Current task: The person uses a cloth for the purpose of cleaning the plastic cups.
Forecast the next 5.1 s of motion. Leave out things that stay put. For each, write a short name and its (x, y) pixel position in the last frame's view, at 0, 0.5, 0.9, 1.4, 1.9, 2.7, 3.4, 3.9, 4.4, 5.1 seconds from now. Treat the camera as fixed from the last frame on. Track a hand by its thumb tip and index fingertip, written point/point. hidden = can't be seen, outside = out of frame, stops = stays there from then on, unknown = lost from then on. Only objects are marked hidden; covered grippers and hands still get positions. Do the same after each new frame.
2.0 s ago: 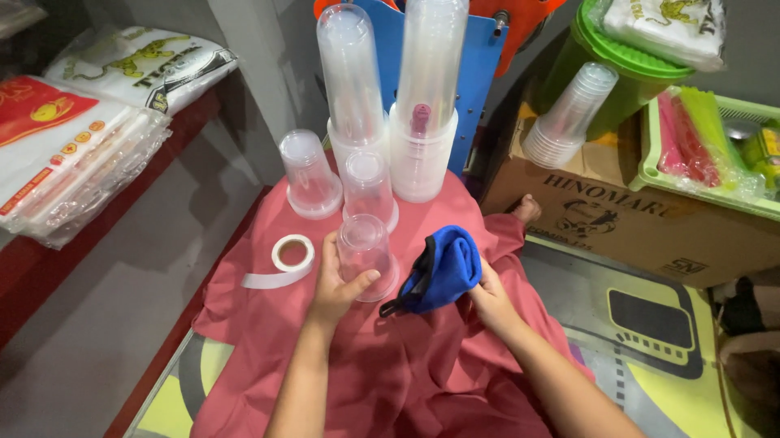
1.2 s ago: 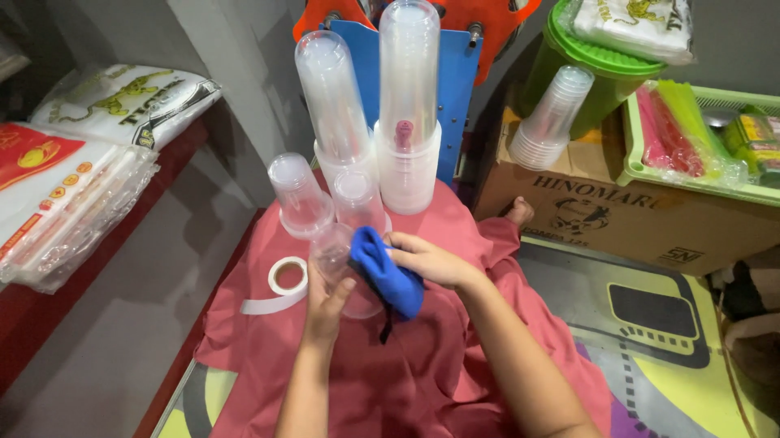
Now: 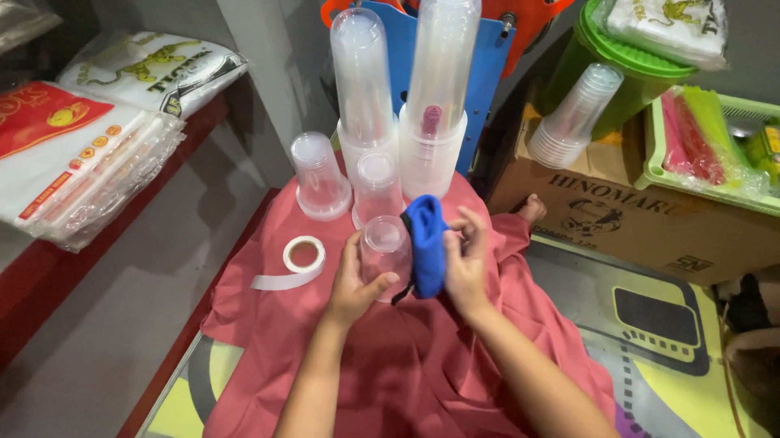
clear plastic cup: (385, 255) (380, 250) (379, 255) (377, 259) (372, 238) (376, 261) hidden hidden hidden (357, 261)
blue cloth with black trim: (425, 247) (408, 267) (414, 254) (413, 249) (396, 266) (417, 252) (389, 254) (374, 244) (376, 244) (372, 234)
left hand: (397, 276)/(369, 229) (395, 274)/(371, 228) (389, 274)/(368, 227) (372, 266)/(365, 224) (369, 271)/(358, 223) (388, 286)/(348, 223) (394, 284)/(351, 239) (403, 294)/(349, 244) (395, 287)/(360, 236) (398, 283)/(346, 228)
right hand: (455, 233)/(458, 212) (405, 309)/(423, 257) (422, 282)/(426, 227) (407, 291)/(430, 243) (385, 314)/(387, 297) (416, 294)/(431, 243) (369, 290)/(352, 255) (368, 275)/(361, 240) (367, 270)/(364, 239) (357, 276)/(371, 213)

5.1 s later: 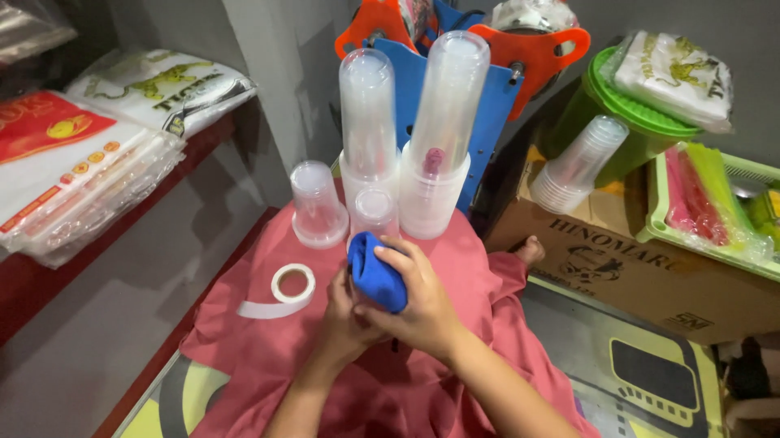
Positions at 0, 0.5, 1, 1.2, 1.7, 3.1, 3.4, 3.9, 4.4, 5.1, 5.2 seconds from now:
clear plastic cup: (357, 296) (381, 299) (391, 291) (390, 291) (385, 293) (383, 302) (381, 304) (435, 285) (427, 299) (438, 296) (435, 294)
blue cloth with black trim: (377, 273) (404, 274) (425, 277) (429, 283) (422, 285) (421, 283) (416, 290) (469, 257) (463, 274) (476, 271) (471, 272)
left hand: (397, 324)/(349, 260) (401, 321)/(372, 266) (409, 316)/(371, 263) (405, 316)/(371, 265) (389, 307)/(373, 262) (400, 333)/(368, 270) (402, 331)/(376, 277) (452, 316)/(426, 252) (439, 315)/(424, 259) (444, 321)/(423, 259) (442, 311)/(423, 257)
right hand: (357, 315)/(377, 251) (423, 302)/(409, 254) (439, 300)/(437, 250) (424, 323)/(441, 269) (410, 323)/(435, 273) (431, 317)/(441, 282) (424, 332)/(435, 294) (482, 293)/(468, 248) (483, 309)/(480, 265) (493, 299)/(495, 251) (494, 307)/(492, 258)

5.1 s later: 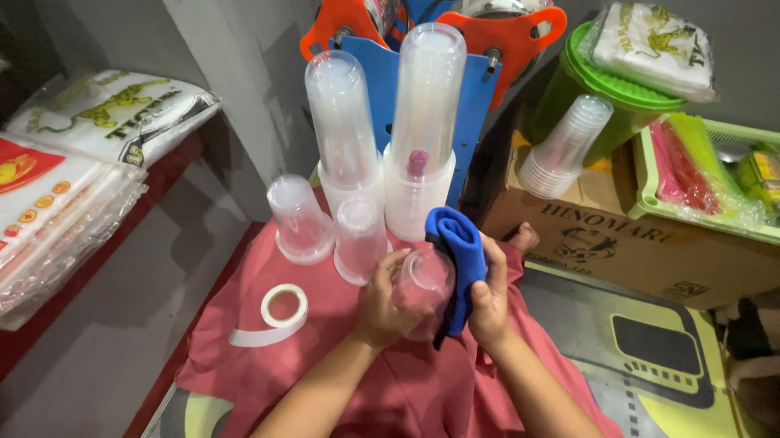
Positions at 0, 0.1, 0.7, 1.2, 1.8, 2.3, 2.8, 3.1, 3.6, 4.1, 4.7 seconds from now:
clear plastic cup: (424, 288) (421, 287) (420, 298) (424, 287) (426, 288) (425, 291) (426, 303) (427, 304) (423, 288) (424, 292) (432, 290)
blue cloth with black trim: (459, 259) (454, 261) (436, 255) (446, 257) (465, 261) (465, 271) (448, 274) (450, 274) (450, 279) (453, 278) (454, 264)
left hand: (433, 313)/(406, 253) (430, 304)/(406, 250) (442, 301)/(416, 245) (444, 303)/(414, 237) (443, 307)/(416, 244) (438, 301)/(414, 248) (437, 298)/(421, 248) (436, 292)/(418, 248) (448, 303)/(423, 252) (453, 298)/(430, 251) (448, 304)/(426, 250)
right hand: (479, 286)/(477, 237) (480, 294)/(474, 244) (442, 287)/(428, 251) (443, 261)/(437, 232) (459, 273)/(473, 223) (460, 275)/(467, 235) (423, 295)/(434, 250) (420, 289)/(431, 258) (442, 295)/(438, 264) (432, 289)/(434, 268) (436, 265)/(439, 241)

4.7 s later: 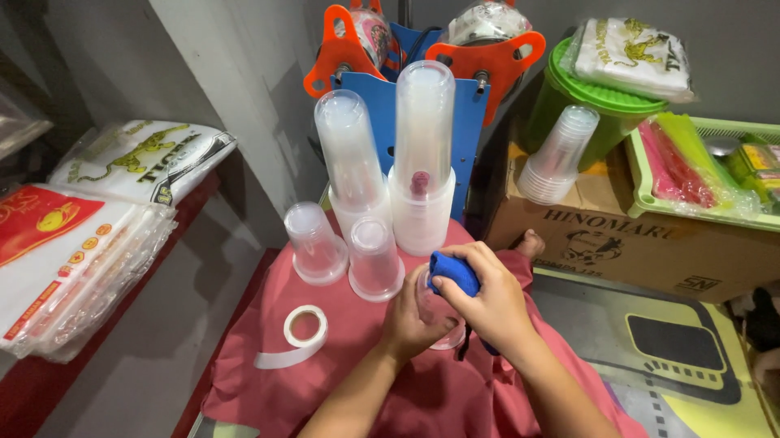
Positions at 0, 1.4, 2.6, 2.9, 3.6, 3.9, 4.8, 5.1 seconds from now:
blue cloth with black trim: (456, 279) (465, 291) (453, 299) (455, 290) (471, 290) (474, 288) (465, 274) (462, 274)
right hand: (438, 281)/(439, 257) (454, 284)/(446, 266) (440, 300)/(432, 284) (440, 292)/(433, 270) (481, 292)/(466, 254) (486, 288)/(480, 255) (474, 283)/(465, 251) (473, 287)/(458, 248)

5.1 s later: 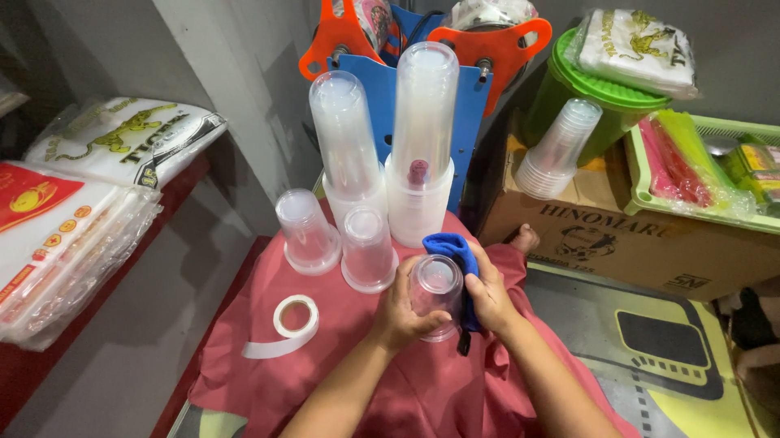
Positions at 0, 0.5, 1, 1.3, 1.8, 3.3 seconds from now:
left hand: (452, 319)/(422, 254) (453, 318)/(421, 254) (454, 316)/(418, 249) (441, 311)/(418, 246) (432, 300)/(416, 249) (454, 320)/(424, 258)
right hand: (468, 276)/(455, 237) (490, 290)/(474, 244) (469, 266)/(454, 237) (474, 264)/(463, 240) (473, 258)/(465, 239) (488, 263)/(481, 236)

